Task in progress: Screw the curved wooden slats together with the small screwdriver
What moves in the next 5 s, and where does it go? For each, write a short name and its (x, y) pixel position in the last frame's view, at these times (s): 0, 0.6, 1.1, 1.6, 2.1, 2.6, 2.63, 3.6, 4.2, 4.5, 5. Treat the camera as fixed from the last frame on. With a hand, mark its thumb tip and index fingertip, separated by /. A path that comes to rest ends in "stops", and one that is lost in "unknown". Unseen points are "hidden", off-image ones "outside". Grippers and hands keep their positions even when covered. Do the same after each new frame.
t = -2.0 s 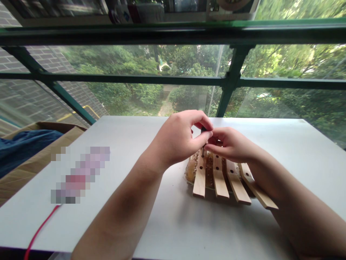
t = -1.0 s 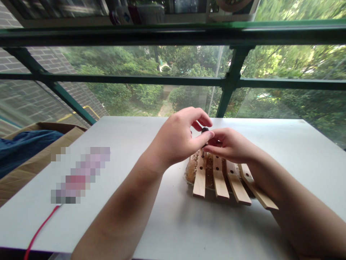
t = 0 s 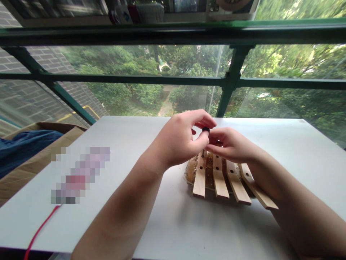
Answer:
right hand: (207, 148)/(210, 149) (206, 148)/(208, 149) (206, 148)/(207, 148) (206, 147)/(210, 148) (206, 147)/(210, 149) (206, 148)/(213, 148) (206, 148)/(212, 148) (206, 148)/(206, 148) (208, 148)/(203, 147) (206, 147)/(208, 149) (206, 148)/(211, 148)

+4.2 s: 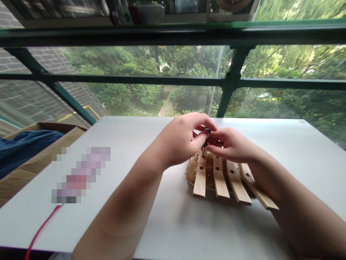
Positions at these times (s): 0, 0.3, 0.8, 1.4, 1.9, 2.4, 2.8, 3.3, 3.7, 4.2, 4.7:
right hand: (208, 149)/(203, 147) (207, 147)/(209, 149) (206, 148)/(211, 148) (206, 147)/(210, 149) (206, 149)/(205, 149) (207, 148)/(204, 147) (206, 148)/(204, 148) (206, 148)/(208, 149) stops

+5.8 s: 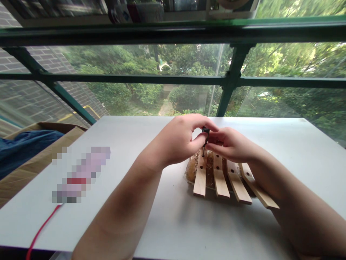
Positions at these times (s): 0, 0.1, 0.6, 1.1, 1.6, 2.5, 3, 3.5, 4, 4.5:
left hand: (205, 136)/(218, 132) (205, 134)/(216, 133) (214, 134)/(202, 133) (206, 136)/(220, 129) (213, 135)/(207, 132) (208, 134)/(208, 130) (204, 134)/(210, 129) (200, 135)/(212, 131) (210, 133)/(211, 129) (206, 135)/(215, 131)
right hand: (208, 147)/(205, 149) (208, 146)/(203, 147) (206, 149)/(210, 150) (207, 148)/(206, 150) (206, 150)/(206, 147) (206, 149)/(206, 145) (207, 148)/(213, 148) (209, 148)/(214, 150) (206, 149)/(210, 148) (207, 149)/(210, 149)

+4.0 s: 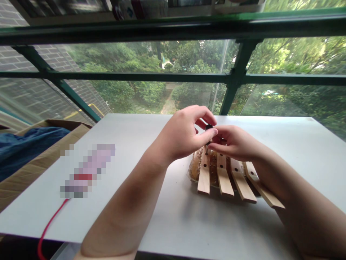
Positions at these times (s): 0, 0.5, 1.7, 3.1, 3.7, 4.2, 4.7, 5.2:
left hand: (214, 131)/(215, 127) (210, 133)/(219, 128) (214, 131)/(215, 125) (213, 131)/(215, 128) (208, 124)/(214, 123) (204, 147)/(204, 148) (205, 145)/(206, 146) (204, 145)/(205, 145)

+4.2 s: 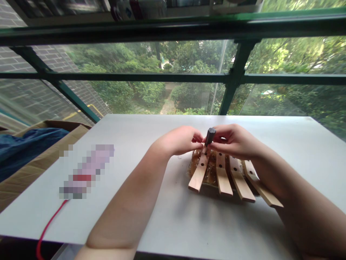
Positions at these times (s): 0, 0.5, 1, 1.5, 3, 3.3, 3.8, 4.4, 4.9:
left hand: (203, 147)/(204, 148) (204, 145)/(206, 146) (203, 144)/(204, 145) (203, 144)/(202, 142) (218, 137)/(222, 132) (197, 124)/(201, 128) (202, 145)/(206, 145) (196, 134)/(203, 133) (229, 132)/(228, 128)

